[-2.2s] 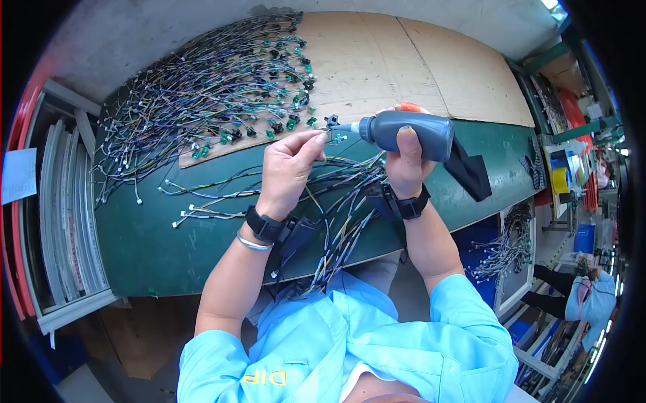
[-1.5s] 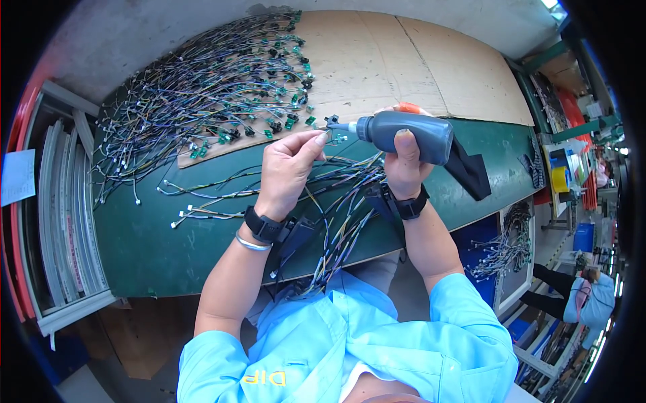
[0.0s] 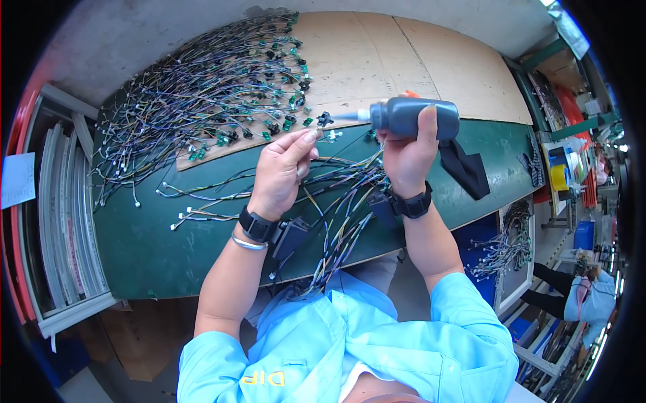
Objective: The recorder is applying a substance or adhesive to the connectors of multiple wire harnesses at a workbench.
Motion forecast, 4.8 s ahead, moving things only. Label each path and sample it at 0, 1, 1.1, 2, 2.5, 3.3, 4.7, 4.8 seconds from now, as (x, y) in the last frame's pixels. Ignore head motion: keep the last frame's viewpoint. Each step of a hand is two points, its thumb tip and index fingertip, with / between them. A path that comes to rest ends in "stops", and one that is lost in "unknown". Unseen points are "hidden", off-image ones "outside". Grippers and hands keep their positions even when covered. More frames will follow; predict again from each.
dark grey glue bottle: (412, 118) (398, 134) (392, 140) (385, 138) (388, 138) (390, 138) (371, 113) (371, 115)
wire harness with green circuit boards: (318, 209) (330, 193) (328, 192) (328, 193) (328, 194) (327, 195) (314, 199) (315, 200)
right hand: (421, 114)/(410, 92) (386, 140)/(402, 104) (397, 148)/(395, 109) (391, 143)/(388, 109) (395, 143)/(390, 108) (399, 142)/(393, 107) (354, 128)/(370, 89) (353, 129)/(370, 89)

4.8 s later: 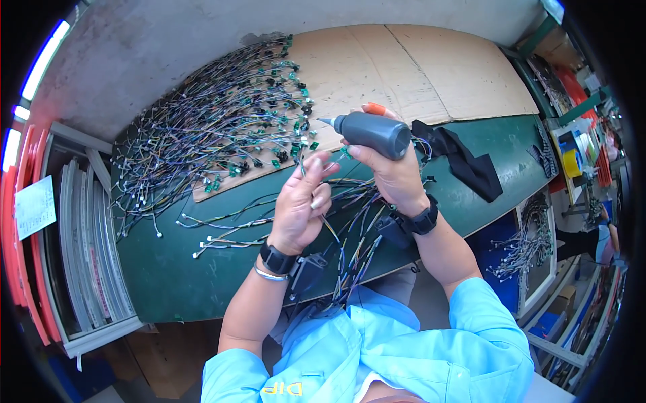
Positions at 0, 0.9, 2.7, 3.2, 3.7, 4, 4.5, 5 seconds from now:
dark grey glue bottle: (371, 133) (368, 138) (402, 153) (402, 152) (403, 153) (408, 133) (370, 126) (394, 124)
wire harness with green circuit boards: (326, 222) (334, 225) (326, 223) (325, 224) (324, 225) (324, 225) (335, 227) (313, 215)
left hand: (310, 164)/(323, 166) (342, 176)/(342, 167) (320, 166)/(326, 164) unknown
right hand: (355, 150)/(368, 107) (350, 155)/(365, 109) (413, 156)/(401, 122) (414, 155)/(403, 121) (413, 155)/(403, 122) (423, 126)/(398, 108) (358, 141)/(362, 104) (374, 129)/(392, 104)

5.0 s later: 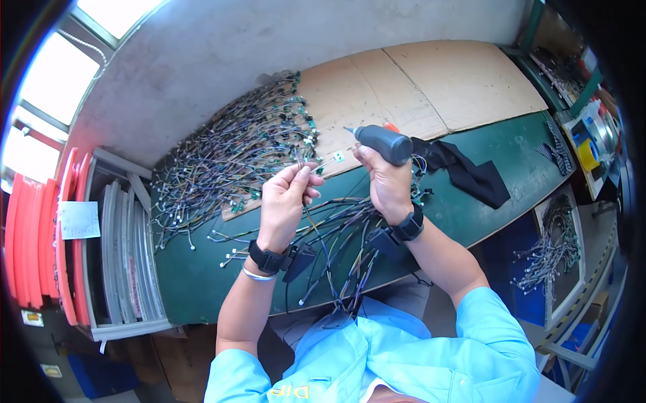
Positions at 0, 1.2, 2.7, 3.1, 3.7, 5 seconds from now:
dark grey glue bottle: (383, 142) (379, 137) hidden hidden (405, 128) (456, 114)
wire harness with green circuit boards: (314, 227) (154, 110) (258, 115) (258, 116) hidden hidden
left hand: (304, 168)/(315, 165) (144, 80)/(146, 74) (283, 92)/(283, 90) (285, 93)/(283, 90) (326, 169)/(325, 165) (419, 160)/(401, 169)
right hand: (363, 149)/(382, 124) (378, 146)/(372, 127) unknown

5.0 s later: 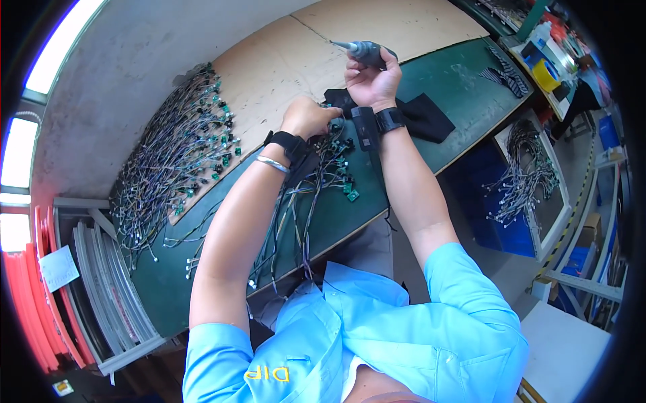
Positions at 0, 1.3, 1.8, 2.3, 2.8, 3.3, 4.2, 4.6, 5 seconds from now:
dark grey glue bottle: (369, 54) (270, 115) (275, 125) (274, 129) (304, 128) (312, 148) (326, 153) stops
wire harness with green circuit boards: (315, 176) hidden (137, 224) (130, 224) (125, 225) (128, 215) (274, 222) (274, 217) (279, 220)
right hand: (385, 49)/(359, 45) (270, 112)/(261, 117) (268, 126)/(263, 125) (262, 136)/(260, 130) (295, 128)/(292, 124) (306, 145)/(302, 140) (319, 151)/(313, 144) (324, 153)/(323, 141) (320, 155)/(327, 137)

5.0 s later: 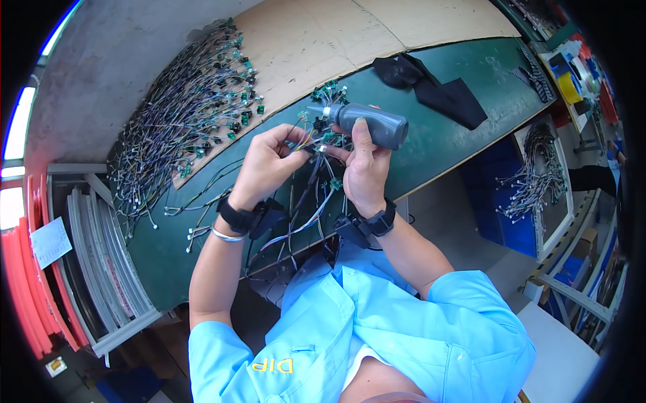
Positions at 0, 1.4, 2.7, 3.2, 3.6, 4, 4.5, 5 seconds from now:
dark grey glue bottle: (370, 125) (370, 134) (419, 112) (294, 88) (296, 91) (286, 94) (302, 84) (303, 84)
left hand: (302, 155)/(303, 143) (320, 142)/(318, 128) (273, 117)/(281, 112) (271, 122)/(281, 117) (268, 121)/(278, 122) (280, 134)/(287, 135) (277, 131)/(284, 125) (280, 132)/(288, 131)
right hand: (362, 123)/(366, 106) (341, 142)/(373, 110) (403, 115)/(418, 89) (280, 105)/(284, 65) (282, 109)/(288, 70) (280, 113)/(279, 73) (287, 107)/(291, 69) (293, 105)/(292, 68)

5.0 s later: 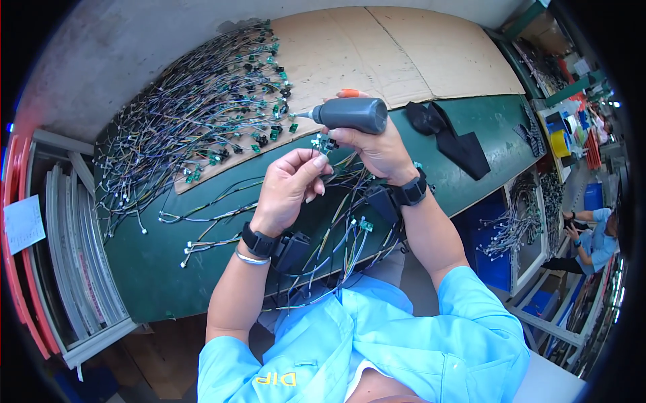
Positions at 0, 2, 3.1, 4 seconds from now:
dark grey glue bottle: (351, 115) (388, 138) (390, 138) (341, 125)
wire harness with green circuit boards: (338, 214) (338, 211) hidden (331, 225)
left hand: (320, 158)/(325, 159) (309, 152)/(311, 148) unknown
right hand: (338, 134)/(341, 95) (395, 136)/(388, 109) (395, 137)/(389, 108) (341, 138)/(330, 102)

